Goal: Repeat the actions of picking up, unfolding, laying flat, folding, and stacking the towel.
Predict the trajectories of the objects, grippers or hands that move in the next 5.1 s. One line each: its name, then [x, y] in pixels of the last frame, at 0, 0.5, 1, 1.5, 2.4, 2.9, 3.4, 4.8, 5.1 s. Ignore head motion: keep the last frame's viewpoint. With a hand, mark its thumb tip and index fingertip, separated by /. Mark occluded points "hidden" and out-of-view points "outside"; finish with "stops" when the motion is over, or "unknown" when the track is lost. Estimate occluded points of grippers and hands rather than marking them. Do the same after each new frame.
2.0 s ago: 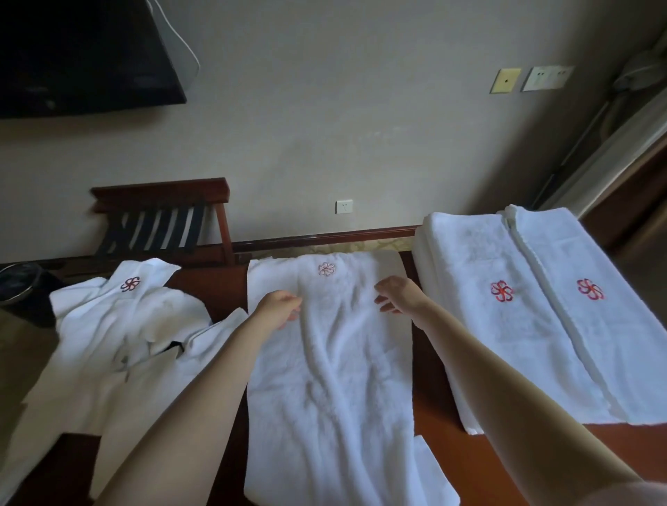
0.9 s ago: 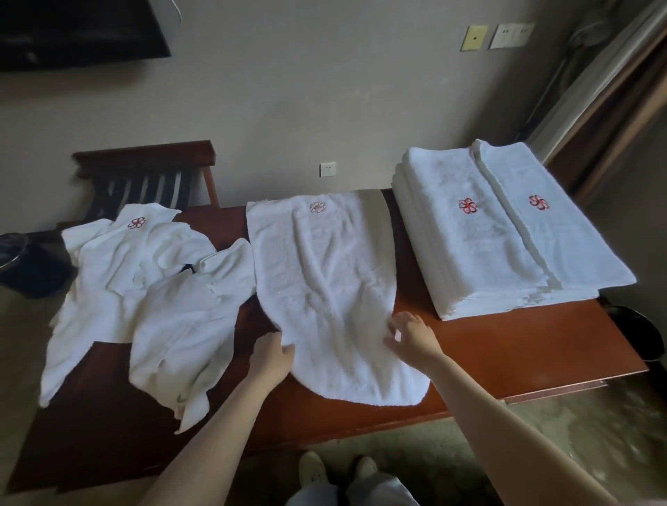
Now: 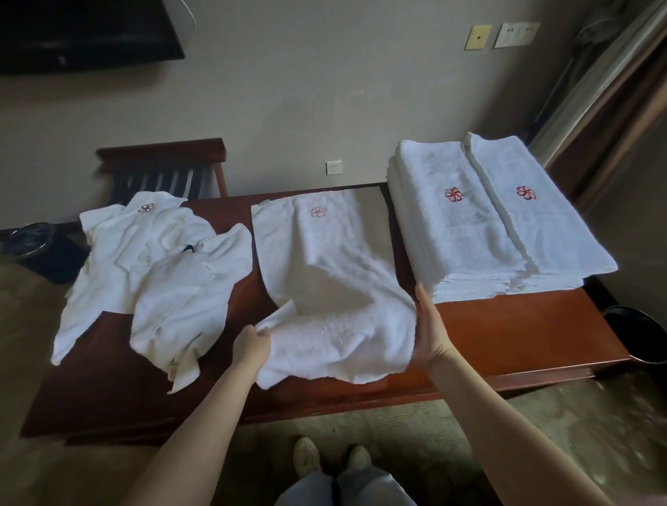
white hand towel with red flower logo: [333, 287] [337, 309] [342, 325] [333, 343] [342, 351] [342, 346] [343, 326] [329, 273] [323, 255]
left hand: [262, 327]/[256, 335] [254, 336]/[244, 341] [295, 371]/[286, 380] [291, 408]/[279, 412] [269, 343]/[270, 323] [222, 358]/[221, 347] [257, 349]/[260, 342] [305, 313]/[295, 283] [302, 292]/[292, 264]
right hand: [408, 280]/[370, 290] [424, 363]/[426, 373] [417, 365]/[401, 355] [420, 378]/[417, 365] [480, 317]/[477, 304] [500, 359]/[495, 348] [442, 327]/[443, 332] [357, 309]/[357, 275] [350, 288]/[352, 257]

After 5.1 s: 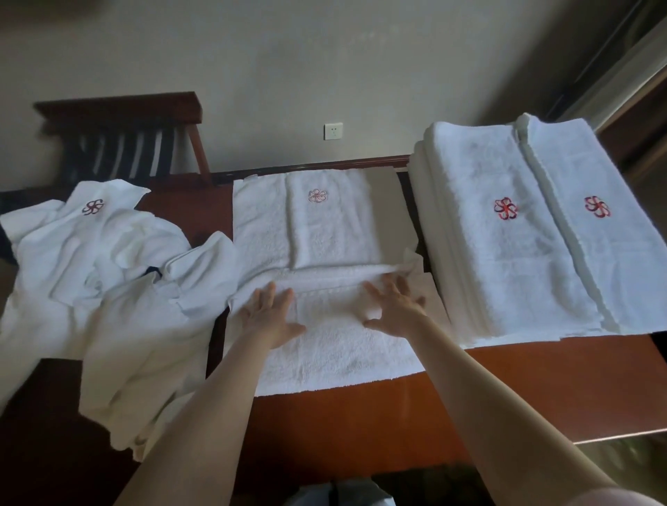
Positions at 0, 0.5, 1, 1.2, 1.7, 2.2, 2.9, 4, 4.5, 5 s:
white hand towel with red flower logo: [328, 276] [326, 270] [331, 286] [335, 291] [337, 301] [336, 312] [334, 304] [329, 293] stops
left hand: [302, 326]/[288, 287] [303, 319]/[285, 278] [275, 357]/[252, 331] [251, 378]/[225, 359] [215, 396]/[212, 395] [248, 412]/[230, 394] [314, 388]/[292, 351] [248, 311]/[249, 303] [306, 345]/[289, 311] [301, 365]/[288, 341]
right hand: [363, 323]/[365, 279] [369, 309]/[365, 266] [415, 345]/[426, 321] [435, 358]/[448, 341] [466, 356]/[460, 370] [448, 379]/[456, 365] [390, 373]/[395, 336] [398, 298]/[398, 289] [381, 329]/[387, 299] [409, 340]/[421, 317]

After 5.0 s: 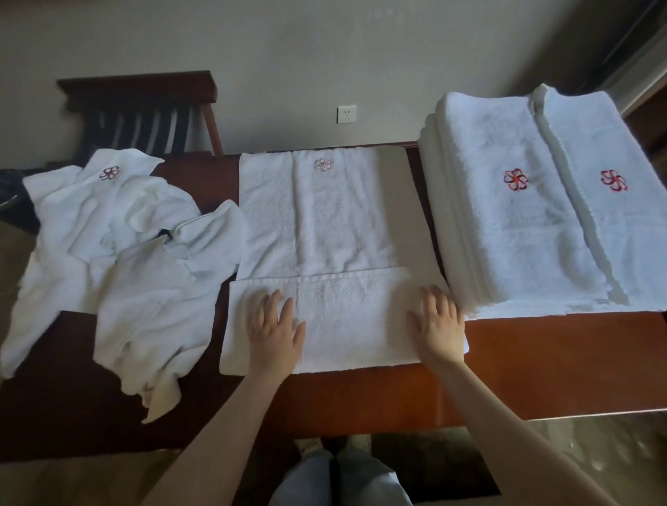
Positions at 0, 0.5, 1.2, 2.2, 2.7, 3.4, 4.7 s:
white hand towel with red flower logo: [333, 261] [339, 267] [351, 318] [344, 312] [340, 277] stops
left hand: [303, 330]/[292, 307] [253, 353]/[222, 339] [244, 418]/[213, 388] [228, 322]/[230, 324] [254, 273]/[253, 277] [319, 286]/[310, 257] [260, 199]/[256, 187]
right hand: [412, 311]/[424, 289] [443, 346]/[457, 333] [473, 396]/[479, 385] [470, 302]/[475, 307] [427, 261]/[429, 264] [361, 285]/[364, 258] [388, 193]/[387, 178]

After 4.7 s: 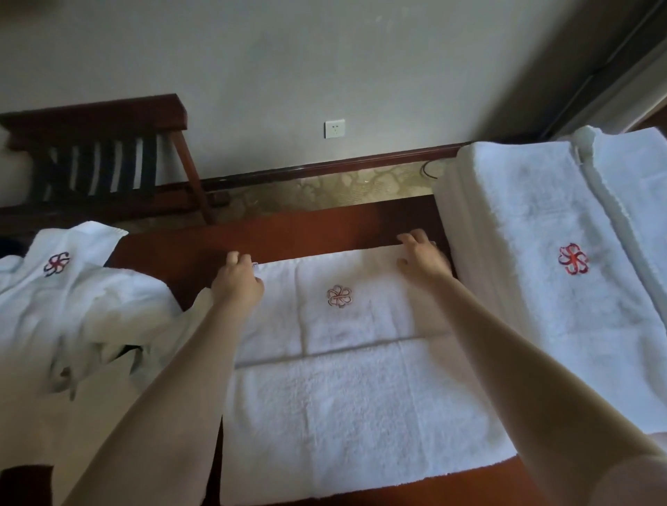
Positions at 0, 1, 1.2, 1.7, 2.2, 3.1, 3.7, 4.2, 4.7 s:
white hand towel with red flower logo: [352, 365] [363, 421] [365, 449] [368, 439] [367, 434] [372, 466] [373, 475] [379, 485] [373, 481]
left hand: [251, 277]/[244, 259] [213, 378]/[221, 361] [216, 449]/[224, 434] [242, 501]/outside [317, 483]/[327, 461] outside outside [352, 460]/[348, 441] [376, 469]/[348, 425]
right hand: [405, 258]/[401, 236] [468, 340]/[458, 330] [476, 410]/[471, 402] [483, 468]/[483, 468] [441, 465]/[418, 436] outside outside [425, 487]/[418, 484] [380, 445]/[372, 404]

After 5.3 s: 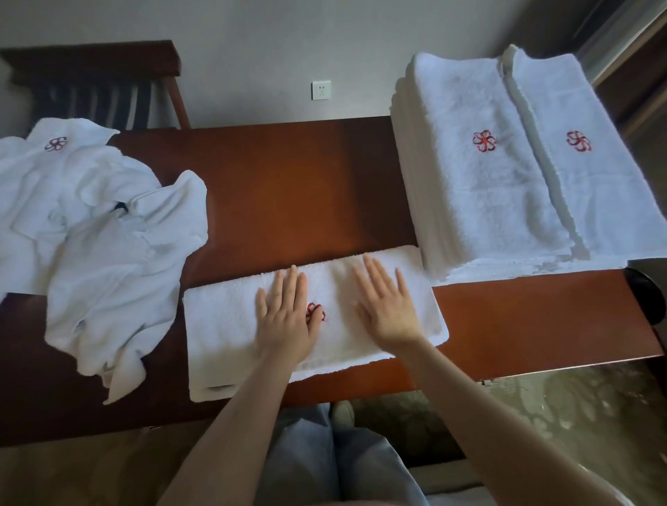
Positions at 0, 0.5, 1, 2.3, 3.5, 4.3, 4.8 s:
white hand towel with red flower logo: [316, 318] [316, 319] [322, 318] [316, 317] [303, 274] [597, 106] [660, 110]
left hand: [317, 306]/[298, 277] [309, 319]/[297, 293] [236, 332]/[210, 307] [225, 336]/[214, 304] [230, 247]/[234, 208] [553, 12]/outside outside
right hand: [357, 298]/[357, 265] [368, 311]/[374, 278] [272, 337]/[271, 299] [417, 304]/[417, 278] [391, 288]/[387, 246] outside [656, 192]/outside

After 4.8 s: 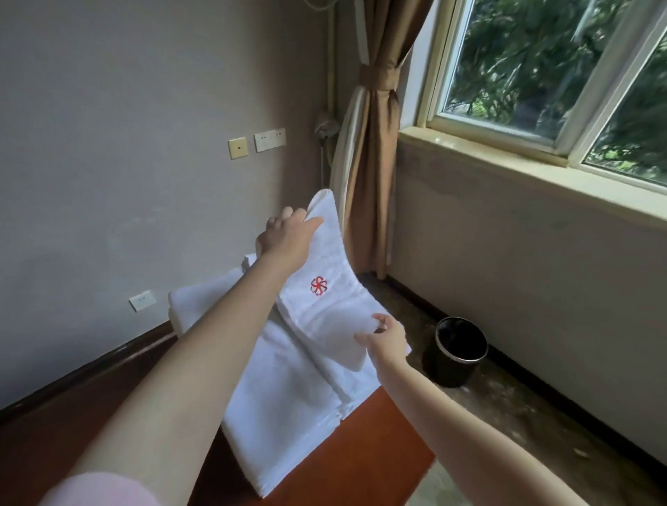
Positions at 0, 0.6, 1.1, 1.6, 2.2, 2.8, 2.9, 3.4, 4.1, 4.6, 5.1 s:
white hand towel with red flower logo: [323, 290] [332, 306] [335, 305] [329, 305] [323, 300] [321, 307] stops
left hand: [291, 237]/[313, 222] [308, 264]/[326, 255] [310, 275]/[328, 266] [301, 273]/[321, 260] [269, 237]/[277, 215] [268, 264]/[242, 270] [261, 264]/[243, 270] [258, 261]/[245, 265] [252, 263]/[238, 270] [298, 297]/[291, 317] [300, 320]/[297, 339]
right hand: [358, 333]/[371, 316] [372, 373]/[382, 348] [393, 352]/[406, 330] [366, 301]/[376, 281] [316, 264]/[321, 259] [307, 257]/[311, 258] [305, 255]/[310, 256] [300, 253]/[305, 251] [305, 258]/[309, 251] [333, 285]/[337, 272] [358, 311]/[362, 295]

